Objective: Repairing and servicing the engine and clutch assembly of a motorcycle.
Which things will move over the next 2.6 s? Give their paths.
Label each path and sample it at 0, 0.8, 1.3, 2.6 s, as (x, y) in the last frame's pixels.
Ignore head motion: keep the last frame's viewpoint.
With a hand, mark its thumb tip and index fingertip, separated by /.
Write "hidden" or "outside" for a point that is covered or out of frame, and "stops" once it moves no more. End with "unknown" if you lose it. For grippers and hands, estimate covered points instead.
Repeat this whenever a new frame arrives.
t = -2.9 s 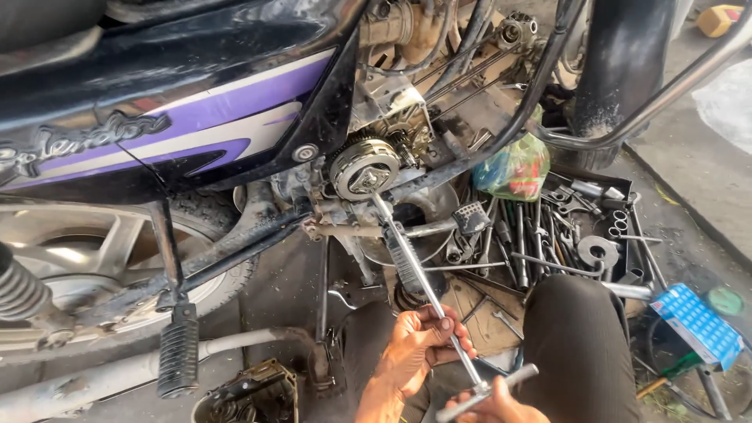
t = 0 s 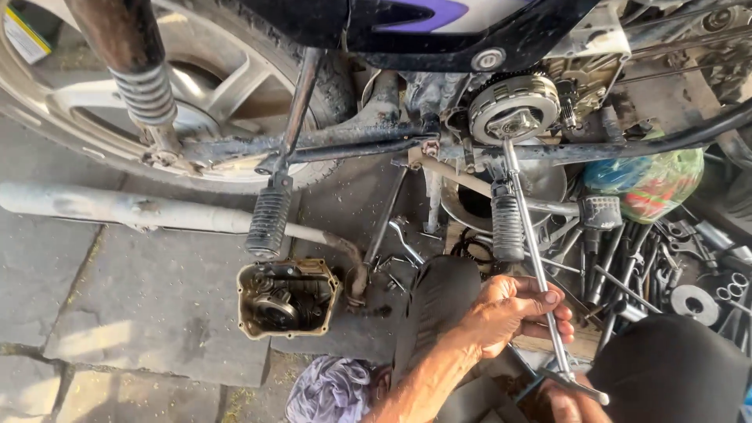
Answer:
steel T-handle socket wrench: (541, 276) (544, 277) (525, 274) (538, 270)

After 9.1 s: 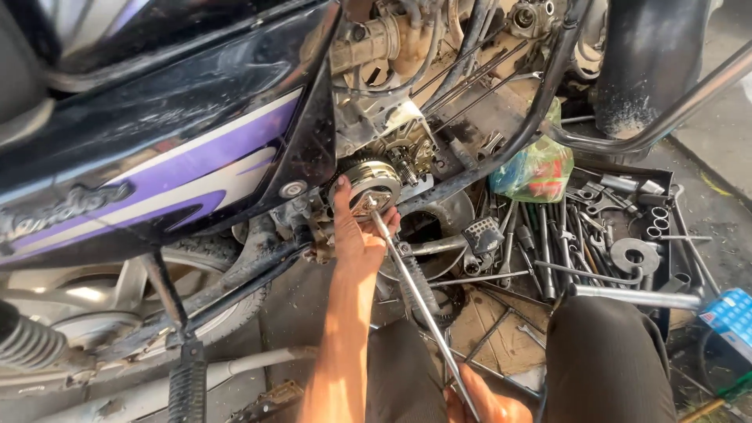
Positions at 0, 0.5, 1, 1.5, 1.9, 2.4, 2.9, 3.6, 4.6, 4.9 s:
steel T-handle socket wrench: (431, 323) (446, 329) (441, 343) (436, 364) (439, 359) (444, 352) stops
left hand: (342, 185)/(373, 192) (338, 185)/(368, 195) (389, 235)/(382, 212) (402, 287)/(412, 269) (412, 283)/(419, 282) (423, 316)/(425, 299) (428, 318)/(437, 304) (433, 325)/(437, 306) (427, 314)/(431, 299) (411, 300)/(424, 290)
right hand: (457, 386)/(456, 368) (463, 406)/(462, 373) outside/(472, 376) outside outside (472, 409)/(446, 404) (472, 406)/(448, 402) (463, 382)/(443, 388) (452, 363)/(437, 376) (452, 355)/(437, 368)

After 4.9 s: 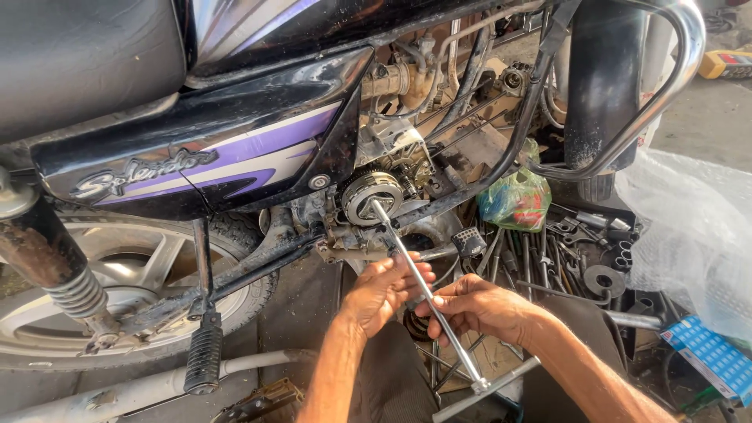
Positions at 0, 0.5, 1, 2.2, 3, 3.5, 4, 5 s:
steel T-handle socket wrench: (430, 300) (427, 296) (424, 296) (427, 289) (421, 288) (428, 290) (427, 290) (423, 285)
left hand: (404, 257)/(415, 257) (405, 253)/(414, 254) (404, 251)/(414, 249) (408, 242)/(406, 250) (362, 194)/(376, 203) (358, 180)/(372, 192) (357, 168)/(370, 177) (357, 170)/(363, 176)
right hand: (434, 297)/(421, 313) (428, 290)/(417, 305) (425, 286)/(414, 301) (472, 338)/(469, 286) (445, 340)/(435, 316) (459, 339)/(441, 320) (452, 345)/(454, 306) (469, 346)/(452, 302)

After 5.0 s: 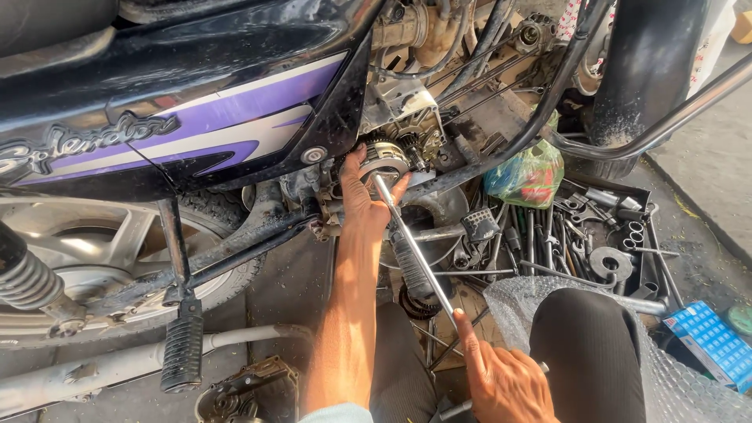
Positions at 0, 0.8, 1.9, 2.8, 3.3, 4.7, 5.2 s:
steel T-handle socket wrench: (435, 286) (431, 274) (446, 293) (435, 309) (424, 290) (454, 275) (496, 358)
left hand: (360, 147)/(366, 152) (360, 149)/(369, 148) (360, 155)/(388, 166) (359, 157)/(390, 173) (356, 152)/(384, 161) (359, 153)/(377, 158) (361, 158)/(387, 164)
right hand: (483, 356)/(470, 310) (470, 359)/(471, 331) (478, 366)/(477, 308) (464, 379)/(467, 327) (459, 364)/(453, 337) (488, 344)/(479, 325) outside/(504, 410)

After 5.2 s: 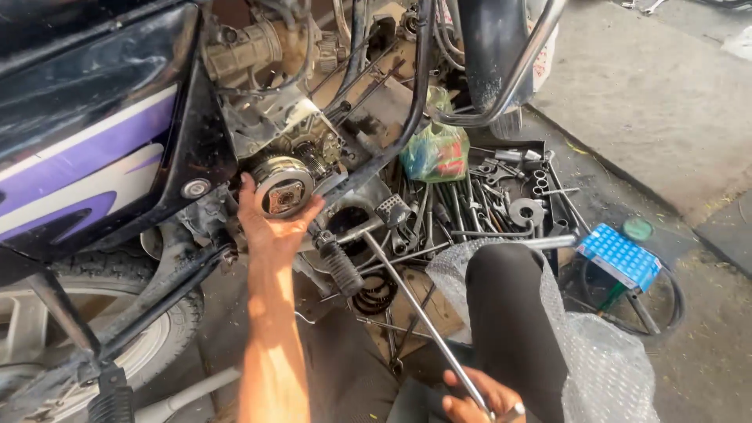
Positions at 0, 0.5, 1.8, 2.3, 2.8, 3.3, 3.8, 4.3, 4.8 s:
steel T-handle socket wrench: (429, 327) (418, 336) (370, 335) (370, 335) (370, 335) (370, 335) (370, 335) (397, 340) (396, 322)
sheet of bubble wrap: (576, 347) (576, 347) hidden hidden hidden outside (26, 347) (72, 334) (13, 360)
left hand: (244, 178)/(281, 176) (297, 263)/(292, 253) unknown
right hand: (445, 391)/(451, 371) (439, 390)/(440, 360) unknown

